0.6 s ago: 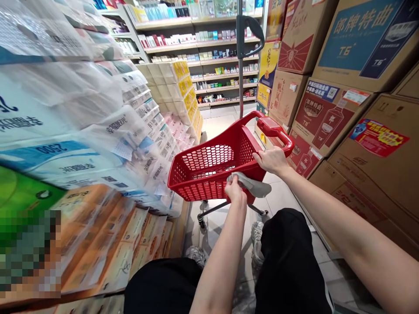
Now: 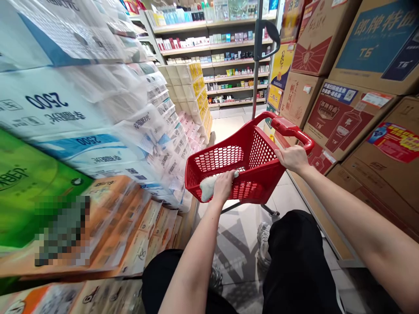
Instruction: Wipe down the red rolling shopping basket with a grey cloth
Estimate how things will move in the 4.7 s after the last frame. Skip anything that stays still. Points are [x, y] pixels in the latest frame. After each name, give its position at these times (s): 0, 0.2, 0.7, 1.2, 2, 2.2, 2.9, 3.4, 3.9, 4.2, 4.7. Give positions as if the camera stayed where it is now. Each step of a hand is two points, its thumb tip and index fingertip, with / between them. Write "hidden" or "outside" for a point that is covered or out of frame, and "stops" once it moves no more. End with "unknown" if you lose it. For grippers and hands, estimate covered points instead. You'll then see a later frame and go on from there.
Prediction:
red rolling shopping basket: [241, 164] [242, 165] [243, 165] [244, 165] [249, 164] [253, 165] [253, 164] [255, 163] stops
grey cloth: [209, 187] [192, 191] [197, 194] [188, 192] [205, 191] [221, 186] [204, 194] [217, 203] [222, 205] [213, 198] [204, 181]
left hand: [233, 178]/[236, 173] [216, 183]/[218, 178] [227, 179]/[227, 180] [205, 189]/[208, 182] [220, 193]/[224, 181] [223, 200]/[227, 187] [211, 196]/[210, 191] [213, 201]/[215, 199] [215, 203]/[218, 200] [210, 198]/[210, 193] [205, 182]/[207, 178]
right hand: [276, 152]/[282, 154] [278, 152]/[284, 155] [281, 151]/[287, 153] [284, 151]/[288, 151] [236, 179]/[245, 181] [238, 179]/[246, 180] [238, 178]/[247, 180] [242, 178]/[251, 180] [242, 178]/[251, 180] [244, 178]/[252, 180] [245, 180]/[253, 182]

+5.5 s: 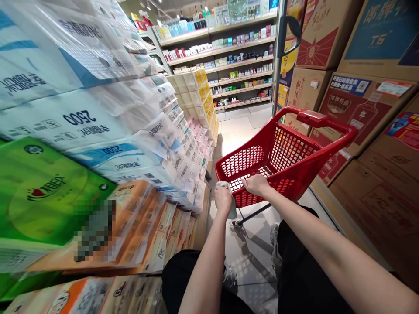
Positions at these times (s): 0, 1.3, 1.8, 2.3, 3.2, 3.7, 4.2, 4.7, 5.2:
red rolling shopping basket: [272, 162] [269, 161] [267, 161] [265, 159] [267, 160] [269, 160] stops
grey cloth: [227, 197] [223, 186] [219, 177] [237, 198] [235, 209] [235, 206] [235, 204] [235, 201] [236, 195]
left hand: [224, 188]/[221, 188] [222, 179]/[217, 178] [222, 179]/[218, 178] [232, 186]/[229, 187] [229, 201]/[230, 199] unknown
right hand: [241, 180]/[249, 185] [249, 182]/[257, 187] [251, 180]/[259, 185] [244, 186]/[253, 189] [248, 188]/[255, 191] [251, 187]/[258, 191] [248, 186]/[256, 189] [256, 186]/[263, 190] [255, 188]/[263, 190]

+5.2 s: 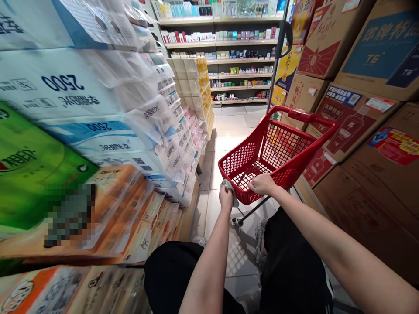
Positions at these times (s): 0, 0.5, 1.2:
left hand: [230, 189]/[232, 187] [228, 184]/[231, 181] [223, 180]/[225, 180]

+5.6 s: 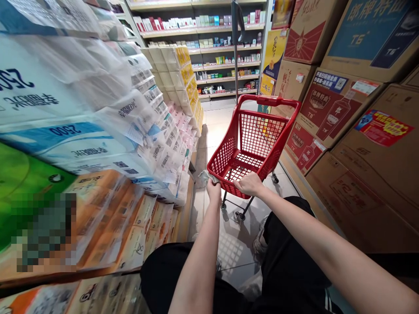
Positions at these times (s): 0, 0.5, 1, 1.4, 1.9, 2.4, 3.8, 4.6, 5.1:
grey cloth: [204, 179] [219, 187] [235, 206] [225, 190] [228, 188] [222, 185] [238, 198] [236, 187] [220, 185]
left hand: [220, 183]/[218, 178] [221, 187]/[218, 181] [230, 198]/[231, 197] [227, 188]/[225, 185] [224, 183]/[221, 179] [215, 174]/[215, 172] [232, 184]/[226, 186] [239, 192]/[241, 183] [221, 188]/[223, 178]
right hand: [234, 182]/[244, 186] [233, 184]/[244, 187] [237, 182]/[247, 186] [237, 184]/[247, 187] [236, 181]/[246, 186] [238, 180]/[245, 185] [260, 163]/[265, 169] [253, 161]/[257, 166] [243, 162]/[247, 168]

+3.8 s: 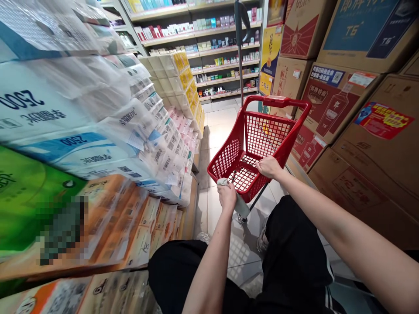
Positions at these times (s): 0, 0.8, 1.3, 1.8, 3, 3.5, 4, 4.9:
red rolling shopping basket: [253, 153] [250, 149] [247, 149] [245, 148] [246, 152] stops
grey cloth: [236, 197] [232, 187] [218, 185] [211, 177] [199, 172] [206, 179] [209, 170] [210, 174]
left hand: [229, 184]/[224, 186] [236, 191]/[238, 183] [219, 188]/[221, 179] [217, 179]/[208, 174] [208, 174]/[202, 166] [219, 181]/[216, 174] [216, 174]/[216, 171] [218, 175]/[218, 171]
right hand: [256, 163]/[262, 168] [249, 161]/[254, 165] [239, 162]/[244, 167] [235, 163]/[241, 167] [241, 166]/[245, 172] [245, 165]/[250, 171] [254, 163]/[259, 169] [236, 190]/[246, 190]

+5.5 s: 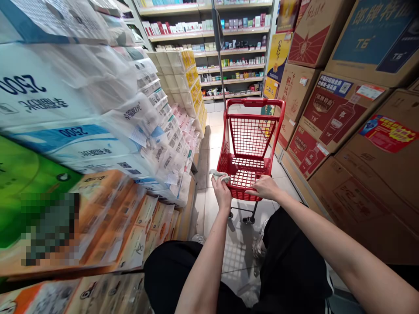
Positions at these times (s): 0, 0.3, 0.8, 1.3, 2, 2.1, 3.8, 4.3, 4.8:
red rolling shopping basket: [249, 154] [246, 153] [244, 154] [242, 152] stops
grey cloth: [219, 176] [217, 171] [222, 176] [223, 167] [224, 185] [225, 187] hidden [227, 190] [224, 191]
left hand: [222, 181]/[226, 177] [218, 173]/[223, 175] [224, 181]/[229, 180] [226, 171]/[230, 172] [224, 184]/[223, 177] [228, 190]/[227, 184] unknown
right hand: [247, 192]/[258, 192] [247, 194]/[257, 194] [249, 191]/[251, 188] [239, 187]/[245, 187] stops

